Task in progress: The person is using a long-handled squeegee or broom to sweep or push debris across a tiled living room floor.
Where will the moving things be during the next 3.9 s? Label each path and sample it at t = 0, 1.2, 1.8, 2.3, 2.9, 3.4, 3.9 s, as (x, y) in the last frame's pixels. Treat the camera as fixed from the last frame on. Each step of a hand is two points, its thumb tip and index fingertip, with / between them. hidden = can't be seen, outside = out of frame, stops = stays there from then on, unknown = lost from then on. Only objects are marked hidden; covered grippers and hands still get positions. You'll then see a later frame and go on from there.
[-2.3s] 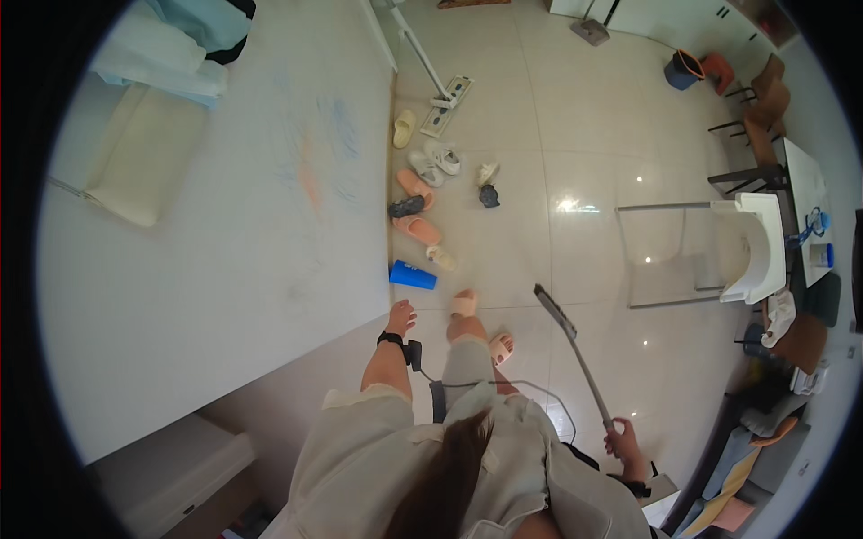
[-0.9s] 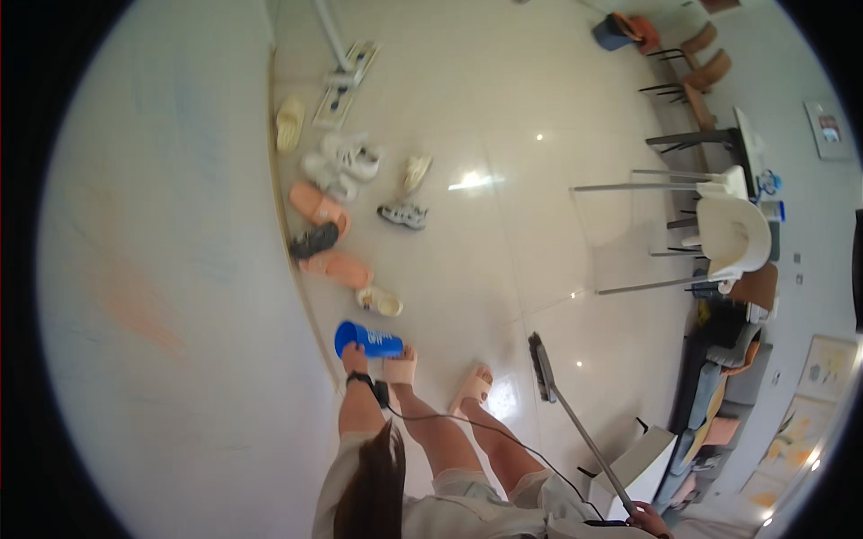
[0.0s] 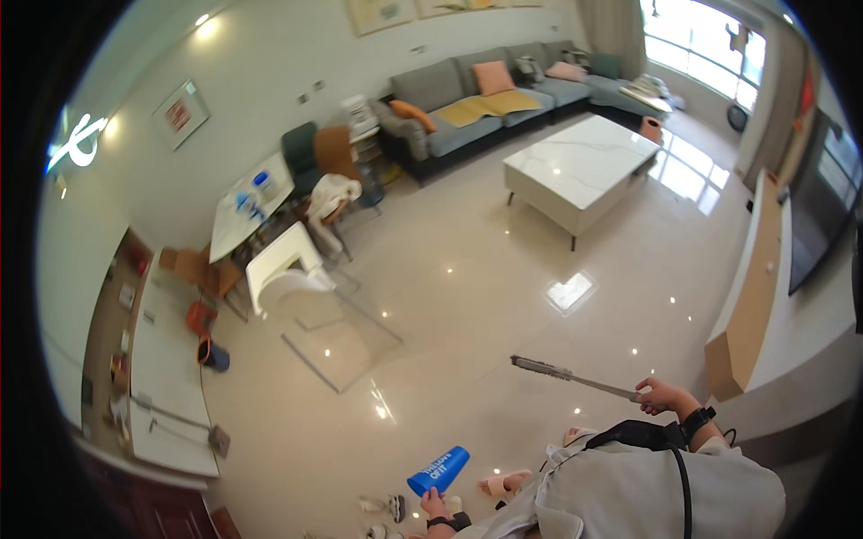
blue plastic cup: (440, 472) (613, 167) (680, 109) (702, 92) (724, 94) (722, 78) (722, 71)
gray long-handled broom: (580, 380) (684, 282) (710, 219) hidden hidden hidden hidden
left hand: (433, 488)/(436, 490) (600, 182)/(597, 176) (669, 125)/(666, 110) (700, 85)/(704, 78) (727, 81)/(730, 75) (722, 74)/(723, 69) (724, 71)/(725, 67)
right hand: (639, 401)/(639, 391) (699, 318)/(702, 318) (720, 239)/(720, 240) (724, 206)/(725, 209) (736, 189)/(738, 192) (740, 143)/(740, 148) (739, 149)/(740, 152)

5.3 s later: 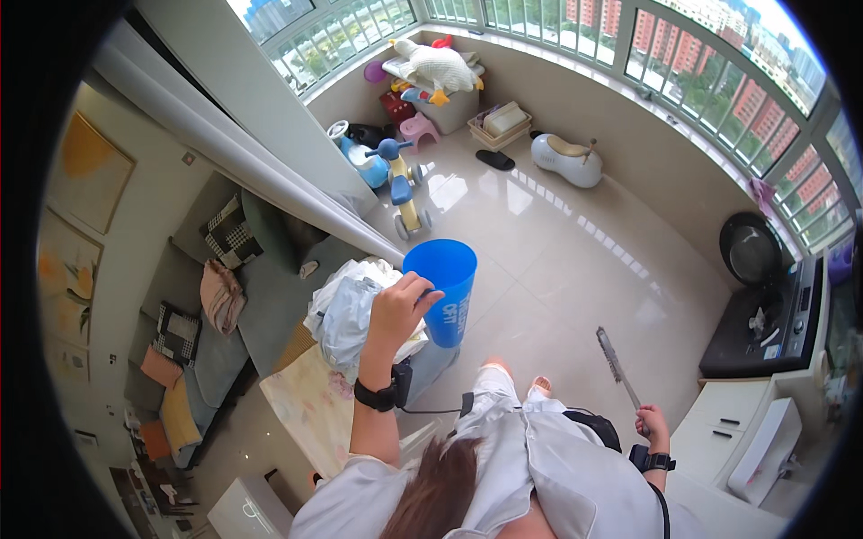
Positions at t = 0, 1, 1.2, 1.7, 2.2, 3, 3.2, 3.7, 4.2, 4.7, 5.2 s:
blue plastic cup: (442, 288) (395, 60) (392, 51) (373, 78) (399, 44) (422, 44) stops
gray long-handled broom: (622, 376) (545, 155) (537, 135) (513, 112) (479, 90) (456, 91) (454, 95) (447, 100) (446, 100) (462, 132) (485, 181)
left hand: (440, 295)/(428, 293) (391, 79)/(389, 78) (384, 64)/(382, 65) (363, 90)/(364, 92) (391, 56)/(392, 57) (416, 44)/(414, 43) (421, 45)/(419, 38) (428, 56)/(429, 52) (427, 63)/(430, 56) (451, 79)/(457, 78) (522, 30)/(523, 30)
right hand: (639, 414)/(642, 409) (581, 163)/(583, 165) (569, 136)/(572, 137) (538, 104)/(543, 106) (487, 72)/(495, 76) (436, 75)/(445, 80) (431, 81)/(440, 85) (422, 84)/(431, 90) (417, 93)/(426, 98) (431, 140)/(440, 147) (442, 184)/(447, 193)

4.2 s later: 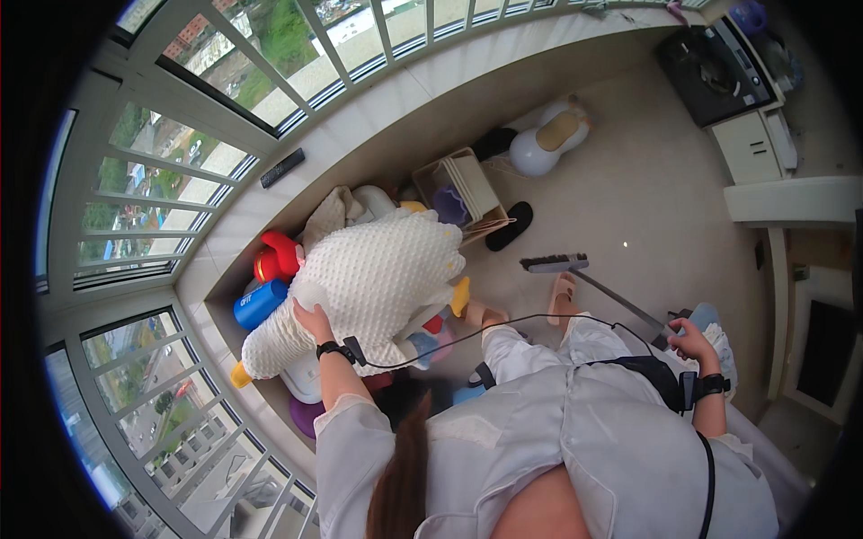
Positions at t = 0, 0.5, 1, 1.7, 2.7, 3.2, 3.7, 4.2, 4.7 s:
gray long-handled broom: (607, 292) (656, 278) (703, 267) (742, 211) (775, 226) (773, 225) (775, 233) (770, 251) (769, 290)
left hand: (315, 307)/(294, 298) (491, 268)/(489, 256) (794, 185)/(796, 186) unknown
right hand: (671, 342)/(672, 327) (689, 320)/(688, 309) (713, 310)/(713, 305) (755, 252)/(753, 250) (780, 248)/(778, 247) (782, 243)/(780, 242) (781, 240)/(782, 242) (773, 256)/(774, 258) (778, 290)/(777, 289)

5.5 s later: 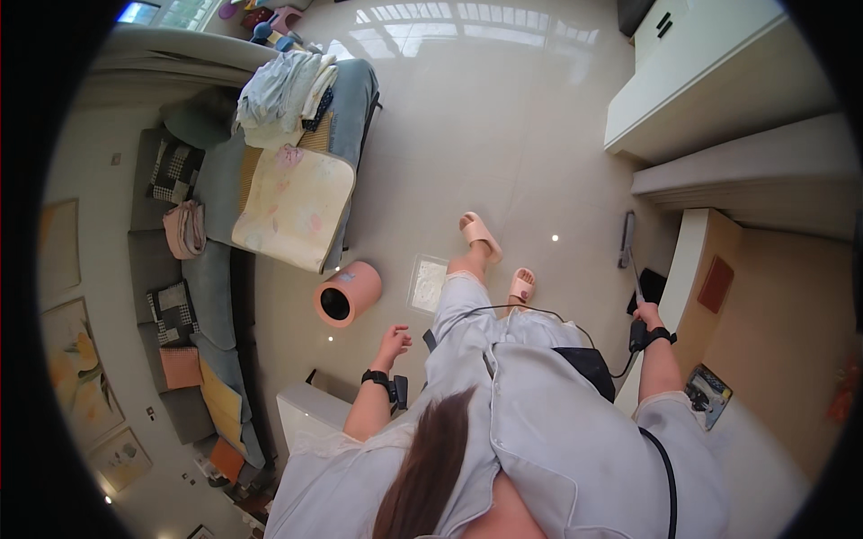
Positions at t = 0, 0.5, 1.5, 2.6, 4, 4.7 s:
gray long-handled broom: (632, 265) (554, 254) (428, 316) (541, 399) (468, 407) (444, 402)
left hand: (404, 336)/(407, 329) (369, 354)/(371, 347) (337, 362)/(340, 357) (407, 405)/(410, 396) (378, 447)/(379, 440) (373, 458)/(374, 453)
right hand: (637, 302)/(636, 310) (571, 285)/(571, 292) (473, 344)/(479, 338) (572, 429)/(569, 422) (504, 439)/(504, 434) (467, 429)/(467, 434)

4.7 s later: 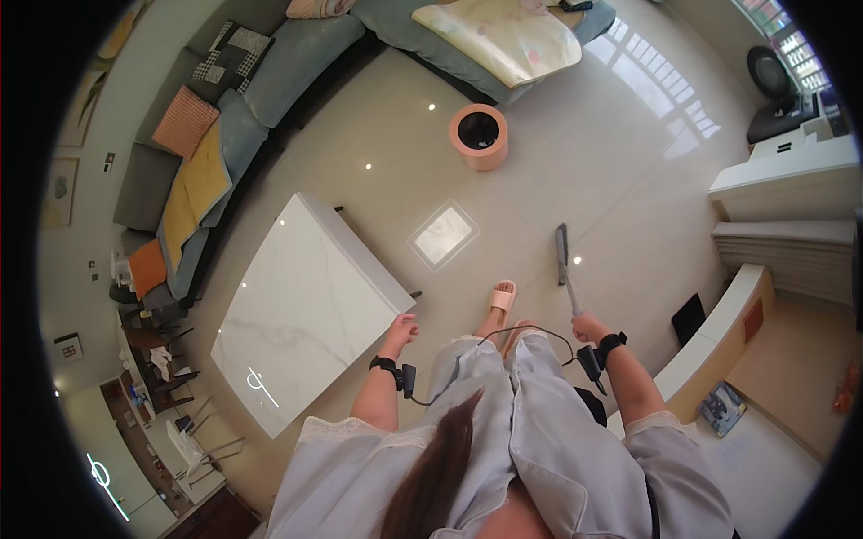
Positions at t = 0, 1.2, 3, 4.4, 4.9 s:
gray long-handled broom: (568, 280) (609, 427) (482, 239) (542, 352) (490, 417)
left hand: (412, 324)/(415, 319) (459, 356)/(462, 347) (345, 371)/(348, 366) (355, 406)/(357, 400) (359, 426)/(361, 421)
right hand: (575, 324)/(574, 330) (591, 452)/(589, 452) (504, 289)/(505, 274) (541, 395)/(546, 389) (514, 450)/(515, 442)

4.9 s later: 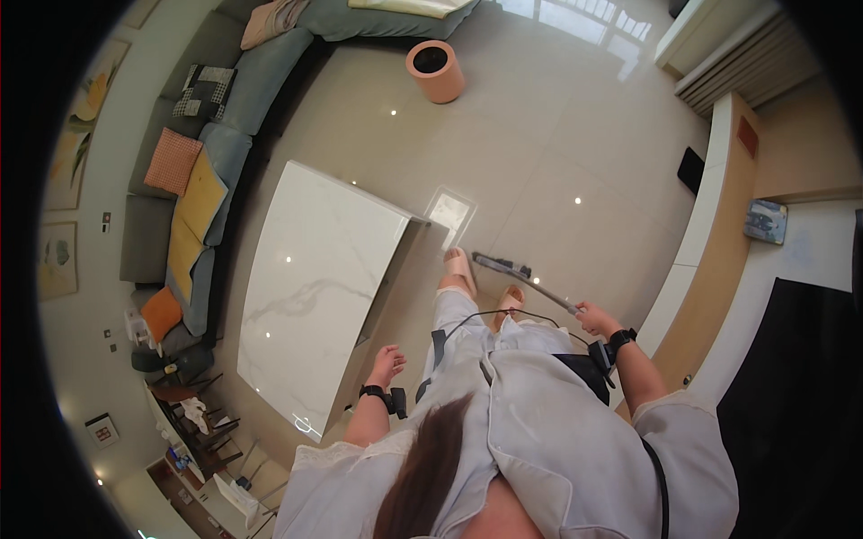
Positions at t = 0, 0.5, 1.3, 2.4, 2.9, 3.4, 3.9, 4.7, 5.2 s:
gray long-handled broom: (537, 287) (511, 208) (444, 208) (468, 258) (485, 287) (442, 258) (489, 318) (500, 338) (532, 355)
left hand: (397, 353)/(398, 348) (387, 326)/(390, 320) (350, 326)/(352, 322) (388, 368)/(390, 362) (379, 387)/(380, 381) (361, 400)/(363, 393) (355, 391)/(355, 385) (394, 350)/(399, 345) (410, 331)/(414, 326)
right hand: (579, 315)/(576, 310) (543, 240)/(545, 231) (497, 237)/(490, 229) (506, 296)/(502, 289) (520, 310)/(519, 300) (473, 287)/(473, 277) (535, 356)/(534, 343) (510, 380)/(510, 375) (552, 405)/(558, 400)

